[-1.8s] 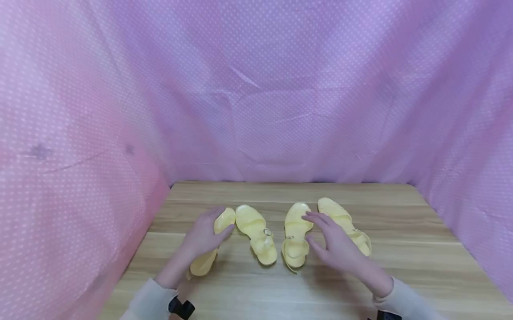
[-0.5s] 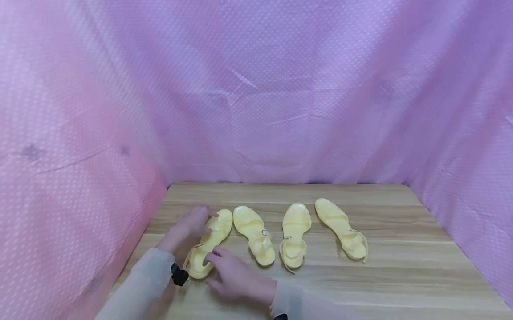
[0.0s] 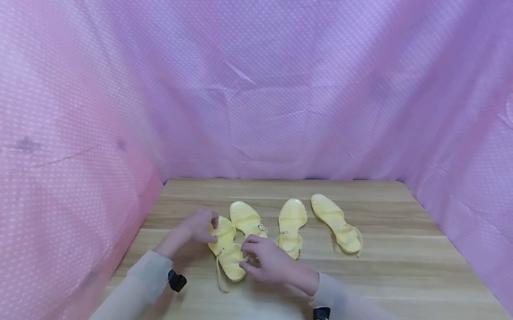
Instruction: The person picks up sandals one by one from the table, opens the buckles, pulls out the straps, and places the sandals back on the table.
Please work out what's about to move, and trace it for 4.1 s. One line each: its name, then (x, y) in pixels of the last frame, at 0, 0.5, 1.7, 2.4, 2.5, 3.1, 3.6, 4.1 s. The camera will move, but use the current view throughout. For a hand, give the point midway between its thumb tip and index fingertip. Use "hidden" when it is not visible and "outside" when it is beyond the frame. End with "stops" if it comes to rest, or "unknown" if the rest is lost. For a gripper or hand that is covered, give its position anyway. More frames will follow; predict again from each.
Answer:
yellow sandal: (227, 249) (252, 269) (252, 265) (258, 290) (259, 290) (258, 292) (255, 258) (256, 257)
left hand: (211, 238) (226, 259) (256, 288) (260, 319) (261, 318) (261, 315) (253, 274) (255, 275)
right hand: (239, 267) (276, 284) (255, 283) (259, 314) (260, 313) (260, 306) (251, 270) (259, 270)

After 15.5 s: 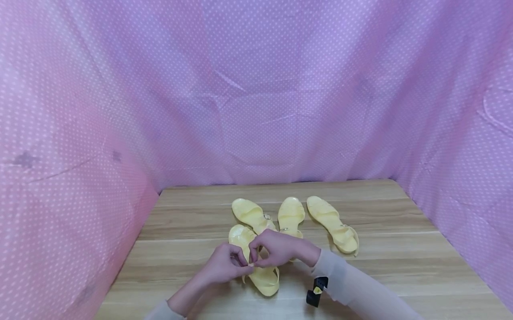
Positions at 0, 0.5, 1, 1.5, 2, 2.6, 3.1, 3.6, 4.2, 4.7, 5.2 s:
yellow sandal: (253, 260) (253, 261) (253, 261) (253, 262) (254, 262) (253, 262) (253, 263) (234, 253) (215, 239) stops
left hand: (247, 274) (246, 274) (245, 275) (245, 276) (245, 275) (245, 275) (232, 229) (229, 221) (220, 210) (241, 206) (284, 203)
right hand: (252, 268) (251, 269) (250, 271) (250, 271) (251, 271) (253, 268) (258, 287) (240, 284) (212, 269) (273, 245) (283, 242)

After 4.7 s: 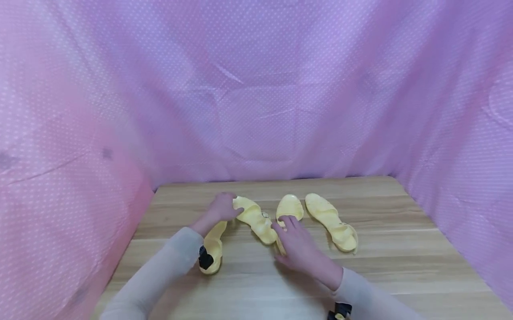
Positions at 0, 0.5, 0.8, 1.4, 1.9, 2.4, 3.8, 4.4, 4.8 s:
yellow sandal: (255, 220) (255, 220) (255, 220) (255, 219) (254, 220) (264, 244) stops
left hand: (238, 203) (283, 201) (290, 200) (250, 197) (247, 199) (260, 220) (268, 248) stops
right hand: (271, 243) (281, 240) (289, 237) (264, 240) (267, 238) (274, 269) (270, 252) stops

